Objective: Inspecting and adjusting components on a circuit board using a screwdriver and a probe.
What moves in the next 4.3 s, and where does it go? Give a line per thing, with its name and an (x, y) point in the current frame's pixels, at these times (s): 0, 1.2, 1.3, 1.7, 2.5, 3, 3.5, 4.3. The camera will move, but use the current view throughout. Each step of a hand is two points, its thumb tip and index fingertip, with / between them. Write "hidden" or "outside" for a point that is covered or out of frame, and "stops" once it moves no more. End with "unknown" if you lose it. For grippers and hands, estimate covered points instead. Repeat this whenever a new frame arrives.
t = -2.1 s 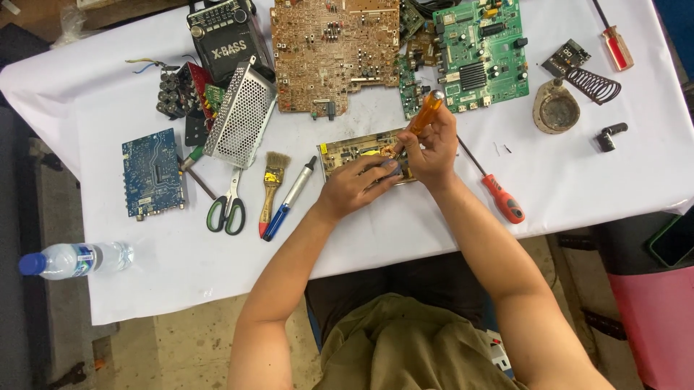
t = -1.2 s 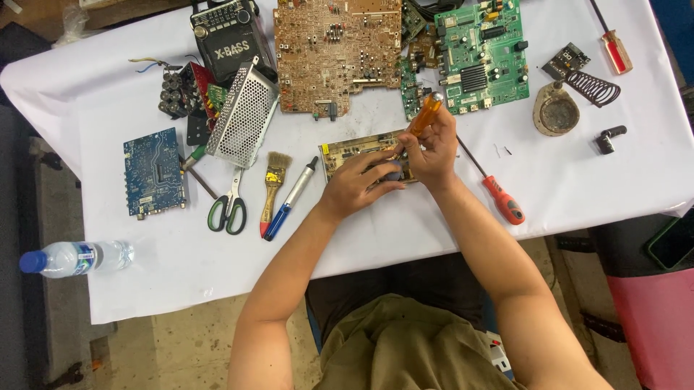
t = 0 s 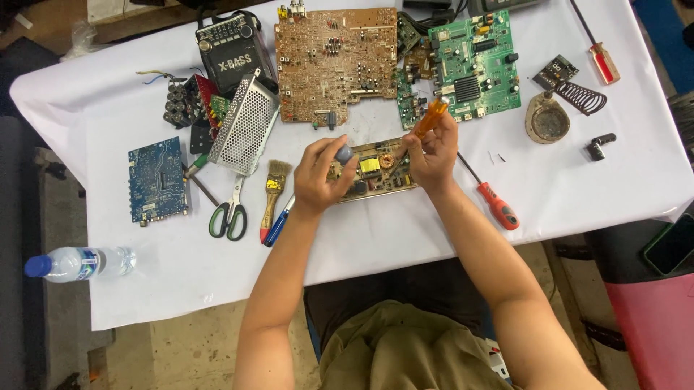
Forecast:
orange-handled screwdriver: (421, 129) (437, 117) (438, 118) (444, 115) (442, 118) (435, 128) (407, 141) (403, 139)
small blue-handled screwdriver probe: (345, 156) (318, 145) (322, 145) (310, 143) (316, 147) (333, 153) stops
left hand: (356, 158)/(345, 139) (322, 149)/(315, 126) (327, 149)/(317, 126) (299, 144)/(300, 121) (309, 150)/(310, 126) (344, 157)/(332, 137) (348, 155)/(335, 139) (349, 154)/(336, 138)
right hand: (409, 139)/(431, 106) (430, 118)/(450, 96) (430, 118)/(450, 97) (443, 115)/(460, 93) (442, 109)/(464, 91) (428, 124)/(463, 92) (390, 140)/(412, 110) (390, 139)/(412, 110)

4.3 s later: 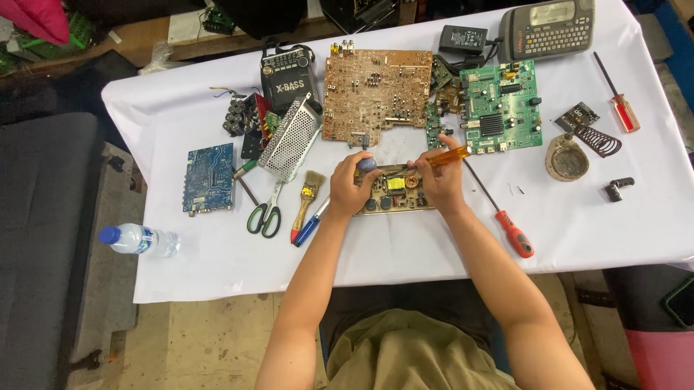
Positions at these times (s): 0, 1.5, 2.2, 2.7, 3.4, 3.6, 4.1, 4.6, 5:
right hand: (419, 160)/(441, 137) (428, 153)/(445, 136) (423, 155)/(441, 138) (424, 155)/(440, 140) (422, 155)/(434, 148) stops

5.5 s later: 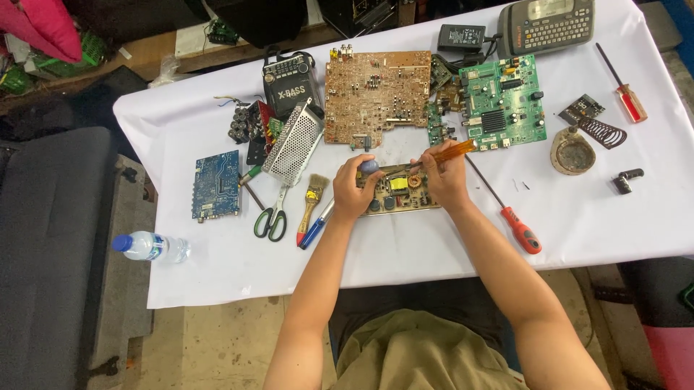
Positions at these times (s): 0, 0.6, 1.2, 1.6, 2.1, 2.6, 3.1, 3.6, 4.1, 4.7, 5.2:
orange-handled screwdriver: (435, 158) (432, 159) (444, 154) (455, 157) (446, 158) (447, 161) (451, 159) (453, 158) (453, 158) (453, 158) (459, 156)
small blue-handled screwdriver probe: (369, 168) (368, 166) (368, 167) (384, 173) (387, 174) (358, 162) (358, 163) (356, 164) (356, 162) (356, 166) (353, 172)
left hand: (383, 170)/(372, 156) (382, 168)/(370, 155) (383, 168)/(370, 155) (394, 176)/(387, 163) (400, 180)/(391, 165) (371, 162)/(359, 147) (374, 162)/(362, 151) (372, 161)/(359, 152) (371, 161)/(359, 151) (369, 161)/(366, 153) (373, 161)/(366, 155)
right hand: (425, 153)/(437, 149) (420, 156)/(433, 152) (437, 148)/(446, 147) (444, 151)/(452, 150) (433, 154)/(437, 154) (437, 155)/(444, 147) (442, 154)/(452, 141) (445, 152)/(454, 139) (446, 152)/(455, 139) (444, 153)/(455, 139) (451, 149)/(461, 136)

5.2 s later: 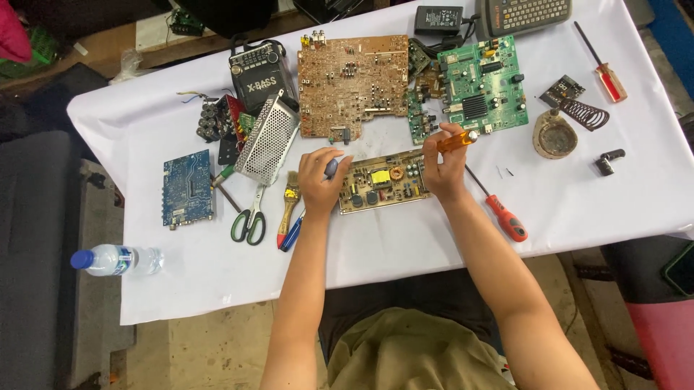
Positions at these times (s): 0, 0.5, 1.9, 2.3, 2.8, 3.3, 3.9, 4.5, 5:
orange-handled screwdriver: (440, 146) (448, 142) (440, 148) (430, 147) (421, 150) (424, 149) (424, 148) (433, 148) (471, 137)
left hand: (351, 156)/(343, 150) (343, 156)/(342, 146) (346, 157)/(341, 145) (348, 156)/(340, 146) (347, 154)/(336, 145) (350, 158)/(340, 150) (349, 159)/(342, 150) (348, 160)/(335, 150) (334, 167)/(330, 152)
right hand: (432, 140)/(441, 125) (442, 135)/(450, 120) (427, 143)/(436, 128) (424, 150)/(427, 128) (411, 151)/(416, 140) (415, 149)/(419, 132) (423, 152)/(444, 118) (433, 150)/(456, 119) (473, 134)/(507, 110)

